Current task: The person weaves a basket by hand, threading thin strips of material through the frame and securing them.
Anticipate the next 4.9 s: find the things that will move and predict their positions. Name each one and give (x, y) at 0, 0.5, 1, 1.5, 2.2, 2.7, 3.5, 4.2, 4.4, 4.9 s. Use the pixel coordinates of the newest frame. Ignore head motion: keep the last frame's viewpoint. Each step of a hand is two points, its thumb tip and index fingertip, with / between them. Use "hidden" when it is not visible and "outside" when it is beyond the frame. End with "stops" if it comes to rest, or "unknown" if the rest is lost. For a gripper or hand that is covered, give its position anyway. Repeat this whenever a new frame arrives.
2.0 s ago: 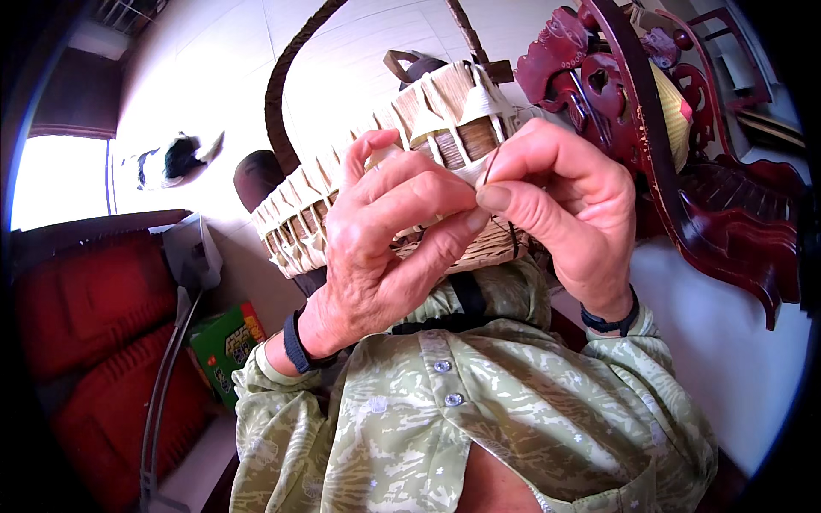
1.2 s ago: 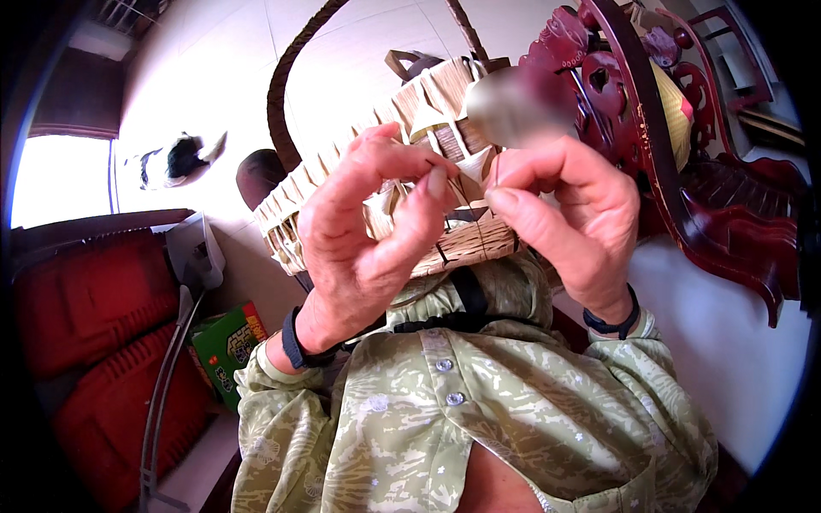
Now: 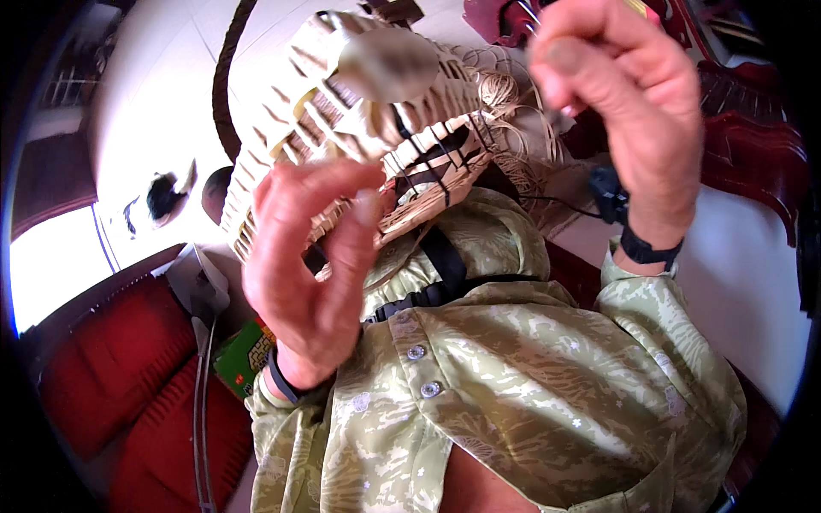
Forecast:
woven basket with brown handle: (353, 141) (353, 141) (347, 152) (343, 149) (342, 149) (336, 149) (342, 146) (348, 151) (341, 152) (339, 154)
thin brown wire: (444, 158) (493, 171) (453, 187) (454, 191) (448, 192) (448, 190) (446, 186) (449, 248) (418, 224) (431, 232)
left hand: (375, 200)/(372, 169) (407, 221)/(405, 195) (423, 222)/(427, 205) (443, 218)/(431, 203) (437, 210)/(427, 200) (445, 212)/(433, 208) (431, 209)/(431, 190) (440, 215)/(438, 195) (445, 225)/(428, 207) (431, 207)/(426, 205)
right hand: (546, 45)/(536, 43) (516, 169)/(508, 165) (469, 186)/(463, 174) (474, 182)/(469, 171) (464, 184)/(461, 178) (453, 214)/(457, 197) (452, 176)/(463, 174) (467, 272)/(459, 265) (423, 259)/(419, 253) (453, 207)/(454, 187)

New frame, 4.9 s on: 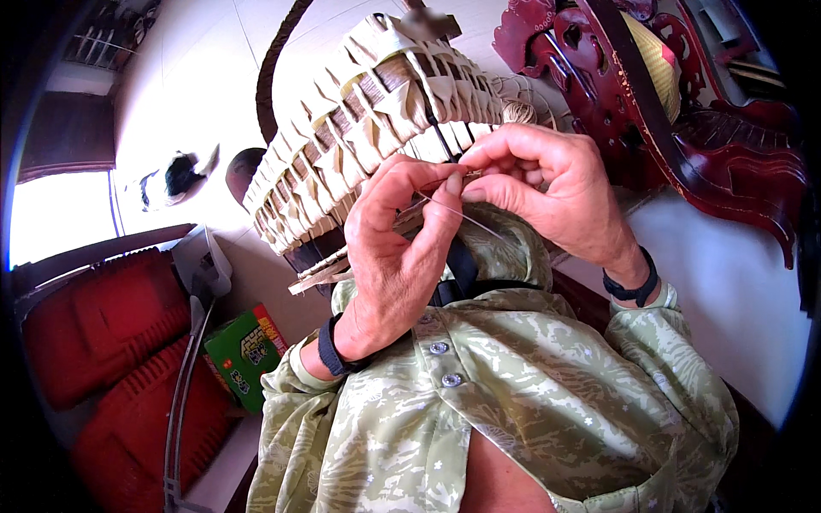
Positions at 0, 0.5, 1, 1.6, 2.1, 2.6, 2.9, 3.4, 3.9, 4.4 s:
thin brown wire: (449, 208) (507, 200) (452, 187) (440, 244) (446, 223) (459, 201) (461, 210) (473, 193) (485, 175) (508, 164)
left hand: (452, 185)/(448, 183) (456, 193)/(446, 186) (436, 196)/(434, 182) (427, 196)/(432, 176) (414, 201)/(428, 181) (440, 221)/(446, 213) (443, 237)/(454, 224) (459, 234)/(461, 207) (452, 206)/(445, 188) (452, 205)/(446, 189)
right hand: (471, 186)/(473, 171) (477, 176)/(475, 176) (478, 187)/(490, 182) (456, 199)/(462, 176) (455, 180)/(442, 165) (471, 206)/(457, 191) (472, 205)/(459, 197) (470, 202)/(467, 182) (487, 179)/(486, 180) (468, 174)/(469, 167)

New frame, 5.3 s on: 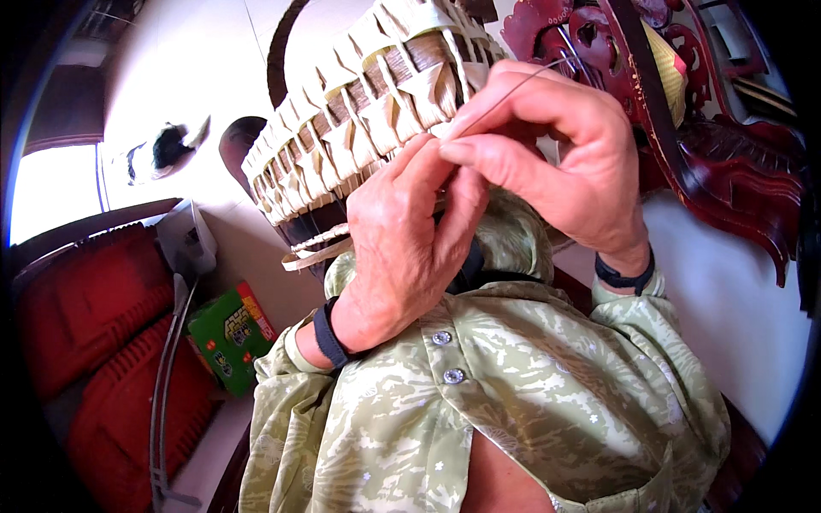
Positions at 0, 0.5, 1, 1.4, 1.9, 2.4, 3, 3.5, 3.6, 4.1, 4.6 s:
woven basket with brown handle: (375, 113) (388, 115) (387, 118) (380, 119) (377, 121) (372, 124) (361, 124) (373, 116) (376, 115) (377, 119) (380, 123)
thin brown wire: (488, 109) (455, 246) (417, 240) (414, 309) (473, 167) (472, 151) (445, 229) (435, 236) (432, 237) (440, 248) (447, 268)
left hand: (474, 168)/(463, 158) (447, 178)/(456, 173) (452, 197)/(458, 177) (455, 203)/(461, 178) (459, 173)/(457, 166) (449, 167)/(443, 164) (425, 162)/(436, 151) (432, 169)/(438, 157) (432, 169)/(438, 157) (430, 183)/(442, 164) (450, 218)/(455, 196)
right hand: (462, 152)/(456, 137) (484, 153)/(478, 155) (492, 164)/(489, 162) (495, 177)/(488, 163) (503, 169)/(491, 154) (511, 170)/(511, 164) (492, 173)/(482, 160) (485, 161)/(463, 148) (484, 164)/(464, 148) (483, 170)/(458, 155) (481, 197)/(462, 165)

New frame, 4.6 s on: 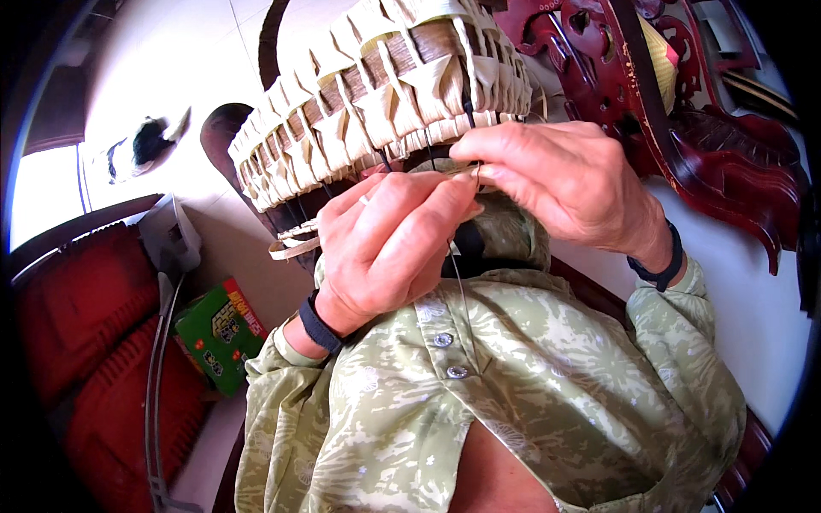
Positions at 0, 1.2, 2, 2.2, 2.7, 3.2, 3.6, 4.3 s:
woven basket with brown handle: (382, 100) (381, 107) (361, 113) (358, 100) (399, 98) (396, 104) (387, 109) (377, 114)
thin brown wire: (454, 256) (538, 127) (555, 127) (657, 223) (575, 210) (484, 202) (470, 177) (467, 188)
left hand: (455, 204)/(464, 180) (458, 176)/(462, 166) (473, 197)/(456, 190) (455, 199)/(462, 181) (452, 206)/(460, 185) (469, 233)/(461, 207) (437, 216)/(457, 201) (431, 219)/(449, 190)
right hand: (489, 181)/(471, 147) (507, 135)/(503, 143) (522, 134)/(513, 152) (519, 145)/(509, 159) (479, 205)/(489, 181) (492, 188)/(492, 152) (492, 181)/(461, 163) (495, 175)/(486, 163)

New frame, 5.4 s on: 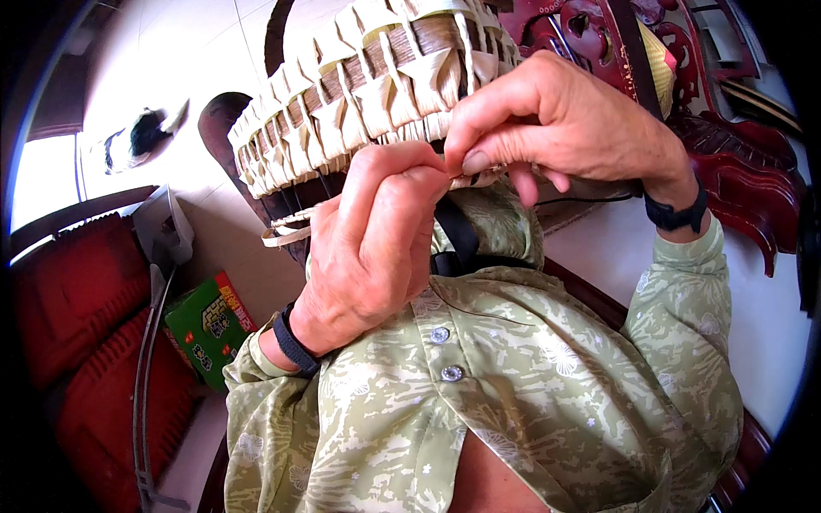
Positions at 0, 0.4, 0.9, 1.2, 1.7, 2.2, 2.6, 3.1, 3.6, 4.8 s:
woven basket with brown handle: (375, 100) (374, 98) (388, 96) (421, 81) (386, 79) (316, 64) (320, 63) (382, 58) (395, 57) (358, 85)
thin brown wire: (449, 173) (444, 163) (439, 182) (466, 150) (390, 97) hidden hidden hidden hidden hidden
thin brown wire: hidden hidden hidden hidden hidden hidden hidden (551, 92) (563, 63) (495, 98)
left hand: (424, 187)/(438, 165) (422, 175)/(432, 156) (418, 192)/(425, 172) (272, 46)/(265, 13) (231, 18)/(245, 11) (185, 18)/(167, 32) (239, 6)/(216, 23) (270, 6)/(256, 16) (318, 35)/outside (444, 149)/(442, 152)
right hand: (473, 162)/(461, 166) (474, 165)/(459, 166) (458, 183)/(463, 173) (474, 137)/(473, 138) (561, 111)/(546, 118) (502, 124)/(497, 127) (474, 127)/(475, 133) (556, 102)/(555, 95) (611, 75)/(584, 62) (538, 113)/(519, 88)

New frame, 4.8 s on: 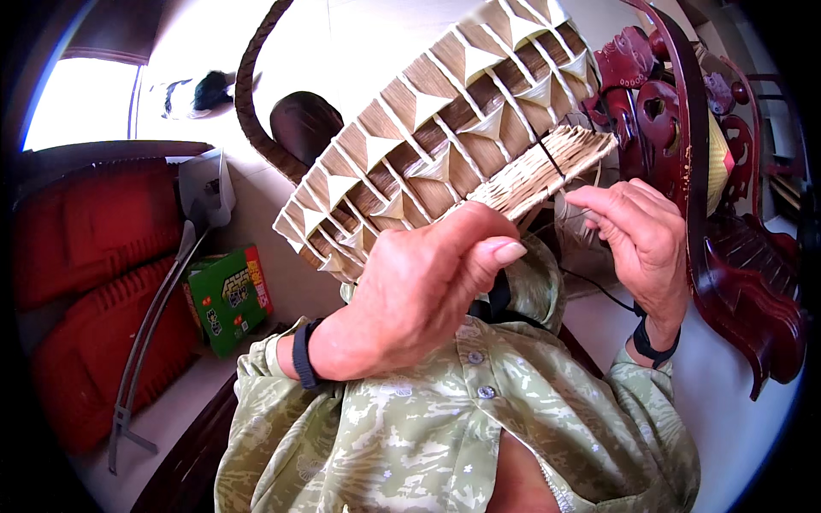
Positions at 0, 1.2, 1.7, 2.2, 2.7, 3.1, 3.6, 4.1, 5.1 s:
woven basket with brown handle: (443, 147) (458, 159) (460, 184) (456, 181) (460, 178) (461, 177) (463, 180) stops
thin brown wire: (562, 195) (562, 188) (565, 232) (568, 227) (557, 232) (553, 231) (553, 232) (566, 226) (586, 213)
left hand: (506, 246)/(503, 244) (526, 234)/(535, 212) (531, 254)/(535, 232) (546, 239)/(547, 231) (518, 244)/(528, 228) (532, 252)/(544, 236) (531, 252)/(545, 236) (544, 240)/(550, 230) (543, 245)/(549, 242)
right hand: (595, 219)/(586, 194) (593, 190)/(571, 183) (589, 233)/(563, 226) (588, 227)/(574, 215) (574, 228)/(576, 227) (571, 227)/(572, 217) (564, 239)/(570, 225) (582, 220)/(576, 212) (588, 235)/(586, 208)

